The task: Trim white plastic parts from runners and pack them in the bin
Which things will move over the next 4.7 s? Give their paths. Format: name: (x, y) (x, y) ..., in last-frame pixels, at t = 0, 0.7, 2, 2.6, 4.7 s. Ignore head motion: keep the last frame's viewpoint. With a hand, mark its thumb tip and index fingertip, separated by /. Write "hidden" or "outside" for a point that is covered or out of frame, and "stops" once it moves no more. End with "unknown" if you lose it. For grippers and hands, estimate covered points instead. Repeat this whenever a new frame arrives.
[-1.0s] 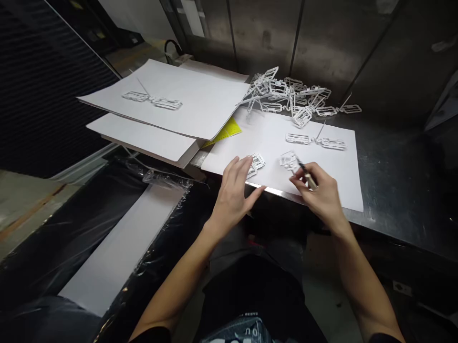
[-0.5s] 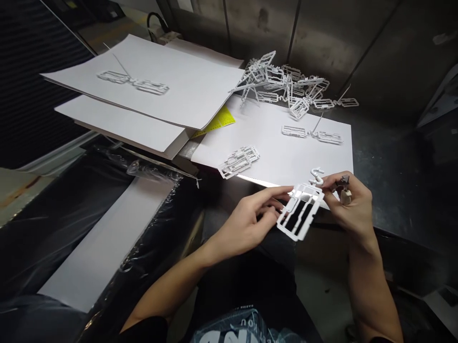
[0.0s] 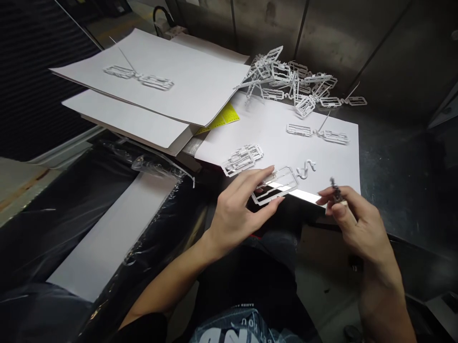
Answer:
cutting pliers with beige handles: (336, 193) (311, 196) (313, 193) (356, 172) hidden
white plastic frame part: (275, 187) (279, 193) (279, 188) (239, 163) hidden
small white plastic runner: (306, 170) (313, 179) (316, 174) (316, 162) hidden
stack of white plastic parts: (243, 159) (243, 159) (243, 159) (246, 158) (99, 237)
left hand: (278, 196)/(276, 171) (278, 202)/(286, 177) (283, 197)/(269, 159) (244, 168)/(238, 154) (102, 224)/(99, 230)
right hand: (322, 201)/(318, 195) (307, 203)/(300, 204) (306, 196)/(306, 209) (340, 172)/(357, 159) (130, 264)/(134, 264)

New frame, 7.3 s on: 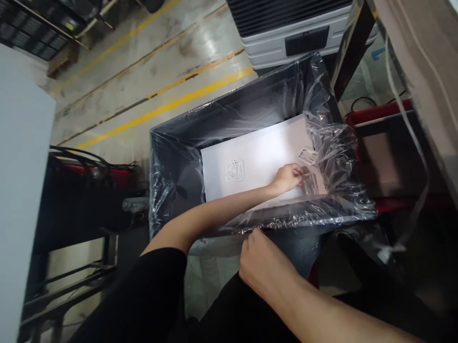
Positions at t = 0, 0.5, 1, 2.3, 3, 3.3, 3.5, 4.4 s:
white plastic frame part: (308, 155) (307, 158) (288, 148) (288, 148) (298, 156) (298, 156) (298, 158) (294, 156)
left hand: (306, 177)/(303, 175) (303, 168)/(304, 154) (292, 156)/(288, 148) (316, 190)/(318, 176) (297, 165)/(299, 150) (298, 165)/(299, 149) (303, 168)/(305, 160) (308, 188)/(314, 185)

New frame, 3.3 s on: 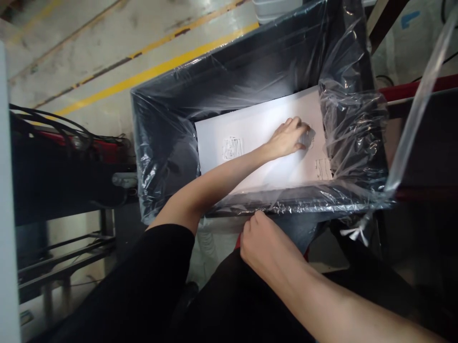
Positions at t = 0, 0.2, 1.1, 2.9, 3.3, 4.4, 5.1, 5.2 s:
white plastic frame part: (323, 169) (323, 169) (322, 169) (311, 170) (313, 168) (324, 165) (323, 169) (323, 169)
left hand: (304, 147)/(307, 129) (311, 150)/(313, 142) (313, 173)/(319, 170) (222, 133)/(215, 126) (307, 174)/(320, 175) (318, 172)/(320, 158) (313, 138)/(307, 123) (317, 146)/(310, 126)

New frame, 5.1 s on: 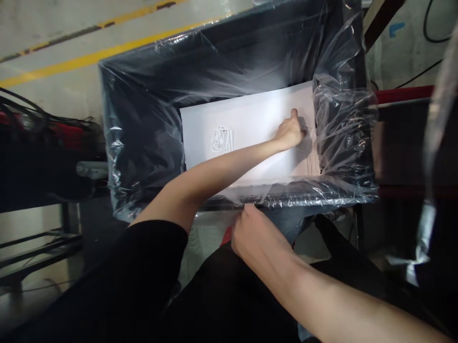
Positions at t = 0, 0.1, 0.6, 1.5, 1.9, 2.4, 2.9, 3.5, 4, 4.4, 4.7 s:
white plastic frame part: (302, 130) (304, 132) (302, 133) (299, 139) (310, 137) stops
white plastic frame part: hidden hidden hidden hidden hidden hidden (221, 136) (232, 120) (287, 120) (304, 113) (308, 111)
left hand: (304, 134)/(299, 119) (308, 143)/(302, 122) (298, 146)/(302, 127) (297, 155)/(299, 127) (303, 151)/(313, 125) (302, 151)/(313, 130) (233, 143)/(221, 126) (233, 128)/(236, 117) (283, 130)/(283, 110) (299, 120)/(304, 108) (302, 122)/(312, 110)

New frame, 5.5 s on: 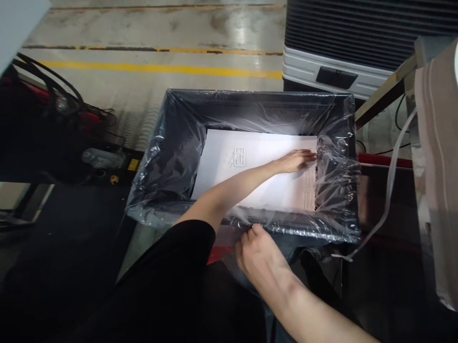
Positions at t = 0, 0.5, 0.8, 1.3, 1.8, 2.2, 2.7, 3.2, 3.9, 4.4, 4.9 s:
white plastic frame part: hidden hidden hidden hidden hidden (244, 157) (281, 144) (295, 140) (309, 143) stops
white plastic frame part: hidden hidden hidden hidden hidden hidden hidden (241, 159) (247, 158) (250, 157) (279, 181)
left hand: (306, 166)/(317, 159) (306, 172)/(315, 162) (306, 171)/(315, 164) (306, 170)/(316, 165) (300, 169)/(305, 161) (245, 162)/(238, 150) (275, 155)/(279, 143) (294, 145)/(299, 143) (279, 152)/(279, 140) (245, 164)/(250, 156) (277, 191)/(277, 174)
right hand: (248, 253)/(246, 248) (245, 255)/(245, 249) (244, 255)/(244, 249) (244, 255)/(245, 251) (246, 255)/(245, 249) (243, 257)/(240, 251) (243, 257)/(242, 252) (246, 257)/(243, 251) (241, 258)/(239, 251) (239, 257)/(238, 251) (242, 259)/(241, 258)

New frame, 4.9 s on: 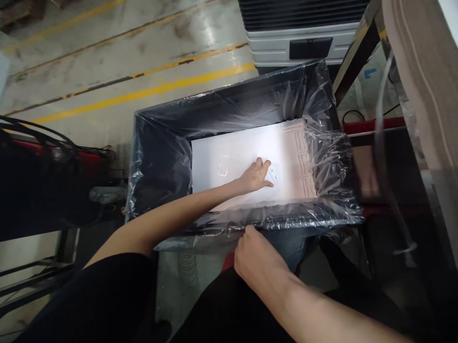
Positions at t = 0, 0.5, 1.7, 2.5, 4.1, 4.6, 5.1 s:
white plastic frame part: (271, 174) (297, 186) (297, 191) (297, 191) hidden hidden hidden
white plastic frame part: (223, 166) (223, 166) (258, 159) (292, 172) hidden hidden hidden
left hand: (273, 184)/(270, 167) (296, 193)/(296, 181) (260, 161)/(255, 152) (290, 174)/(294, 169) unknown
right hand: (246, 262)/(247, 261) (239, 264)/(243, 263) (232, 265)/(237, 265) (239, 263)/(242, 263) unknown

